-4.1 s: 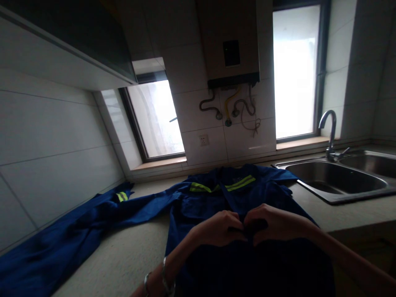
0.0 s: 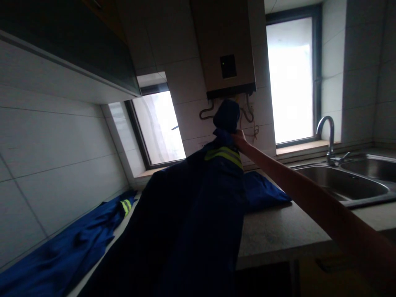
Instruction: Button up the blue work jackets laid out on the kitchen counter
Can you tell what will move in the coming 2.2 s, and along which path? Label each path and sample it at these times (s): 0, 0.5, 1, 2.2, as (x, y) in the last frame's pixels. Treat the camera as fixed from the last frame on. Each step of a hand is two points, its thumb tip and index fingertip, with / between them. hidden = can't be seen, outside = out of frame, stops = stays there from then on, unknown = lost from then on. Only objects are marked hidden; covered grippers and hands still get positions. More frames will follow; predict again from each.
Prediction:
blue work jacket with yellow stripes: (189, 227) (146, 239) (155, 245) (111, 233)
right hand: (226, 136)/(227, 137) (209, 191)/(208, 190) (209, 197)/(211, 193) (227, 209)/(226, 201)

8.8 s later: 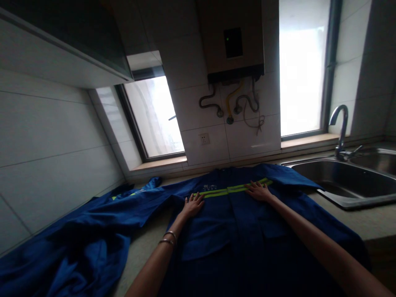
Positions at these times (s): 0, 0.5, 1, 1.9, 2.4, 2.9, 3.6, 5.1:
blue work jacket with yellow stripes: (243, 229) (242, 226) (241, 225) (247, 233) (251, 231) (249, 229) (241, 222) (241, 222)
left hand: (204, 202)/(204, 195) (201, 195)/(202, 194) (197, 194)/(198, 197) (249, 212)/(246, 217) (268, 264)/(264, 264) unknown
right hand: (247, 192)/(246, 185) (241, 186)/(242, 186) (235, 194)/(233, 189) (241, 193)/(241, 190) (242, 193)/(241, 190) (243, 192)/(240, 191) (238, 193)/(237, 194) (233, 184)/(234, 186)

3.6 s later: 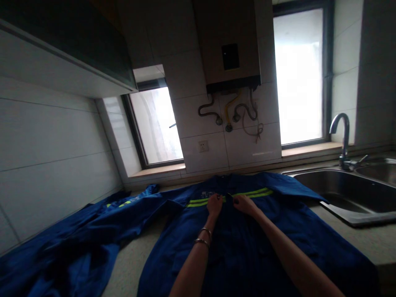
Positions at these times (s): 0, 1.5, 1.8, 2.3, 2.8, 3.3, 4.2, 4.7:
blue work jacket with yellow stripes: (236, 236) (237, 236) (238, 238) (239, 239) (239, 241) (238, 241) (238, 241) (241, 243)
left hand: (221, 197)/(220, 198) (225, 194)/(227, 193) (226, 191)/(228, 191) (233, 206)/(228, 210) (230, 201)/(227, 206) (230, 201)/(228, 206) (233, 195)/(232, 198) unknown
right hand: (234, 204)/(233, 204) (229, 194)/(230, 196) (232, 192)/(233, 188) (235, 188)/(235, 186) (234, 208)/(233, 208) (233, 206)/(232, 206) (236, 199)/(239, 188) (239, 199)/(237, 194)

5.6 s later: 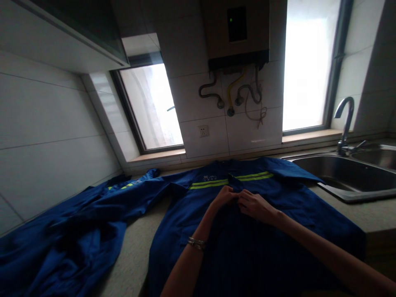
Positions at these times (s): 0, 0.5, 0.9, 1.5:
right hand: (241, 206)/(239, 208) (241, 204)/(239, 205) (241, 200)/(240, 199) (240, 196)/(239, 198)

